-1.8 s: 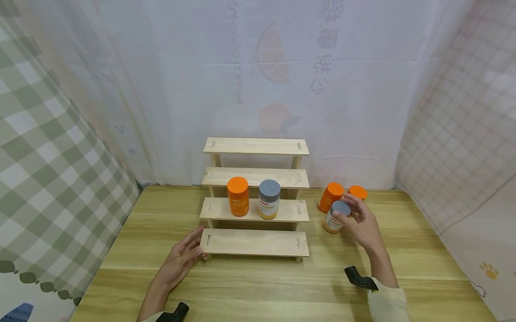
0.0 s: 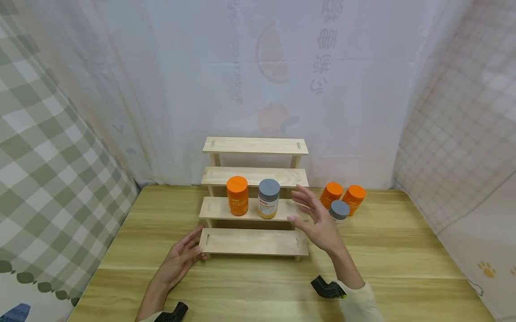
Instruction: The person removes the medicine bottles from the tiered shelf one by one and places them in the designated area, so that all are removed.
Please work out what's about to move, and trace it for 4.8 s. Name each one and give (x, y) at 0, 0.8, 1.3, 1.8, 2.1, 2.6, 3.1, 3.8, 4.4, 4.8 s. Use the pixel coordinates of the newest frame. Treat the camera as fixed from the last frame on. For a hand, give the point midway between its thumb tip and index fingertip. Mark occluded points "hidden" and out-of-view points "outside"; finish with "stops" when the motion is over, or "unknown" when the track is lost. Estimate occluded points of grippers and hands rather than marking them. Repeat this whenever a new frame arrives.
white-labelled medicine bottle with grey cap: (268, 199) (268, 198) (268, 198) (272, 198) (277, 198) (293, 192) (316, 191) (339, 193) (356, 193) (364, 194)
right hand: (299, 203) (271, 197) (270, 195) (272, 195) (278, 195) (296, 190) (319, 189) (344, 189) (360, 189) (368, 191)

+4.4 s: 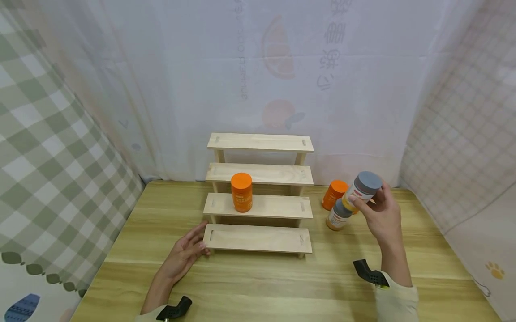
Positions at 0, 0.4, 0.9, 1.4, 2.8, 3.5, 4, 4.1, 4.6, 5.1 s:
white-labelled medicine bottle with grey cap: (362, 191) (370, 193) (378, 198) (371, 209) (366, 217) stops
right hand: (366, 187) (374, 190) (383, 195) (375, 207) (372, 213) (375, 200) (371, 196) (369, 196) (355, 192) (331, 194)

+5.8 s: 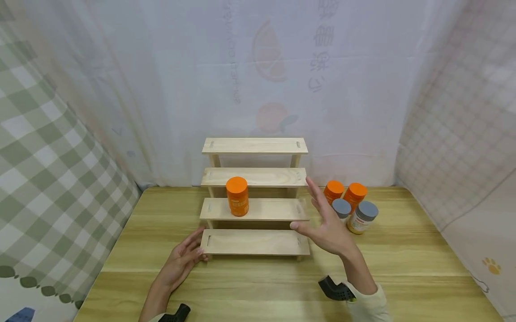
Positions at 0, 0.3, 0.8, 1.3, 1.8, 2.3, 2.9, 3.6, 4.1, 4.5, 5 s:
orange medicine bottle: (238, 197) (238, 197) (238, 197) (238, 197) (238, 197) (238, 197) (239, 197) (246, 201) (259, 201) (273, 200) (287, 199)
right hand: (305, 203) (296, 206) (278, 208) (260, 206) (246, 198) (239, 195) (238, 195) (247, 199) (258, 200) (273, 198) (288, 198)

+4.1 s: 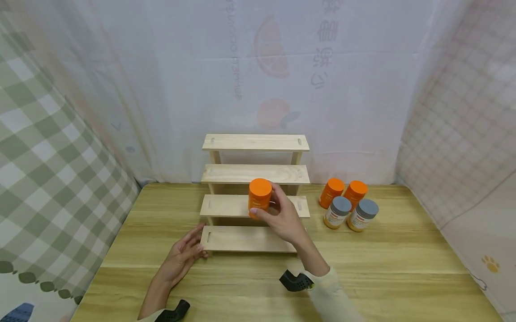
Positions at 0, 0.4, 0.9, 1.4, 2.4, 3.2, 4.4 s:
orange medicine bottle: (260, 199) (274, 198) (288, 197) (303, 196) (331, 204) (345, 221) (343, 237)
right hand: (259, 197) (274, 196) (289, 195) (305, 194) (335, 201) (348, 219) (346, 235)

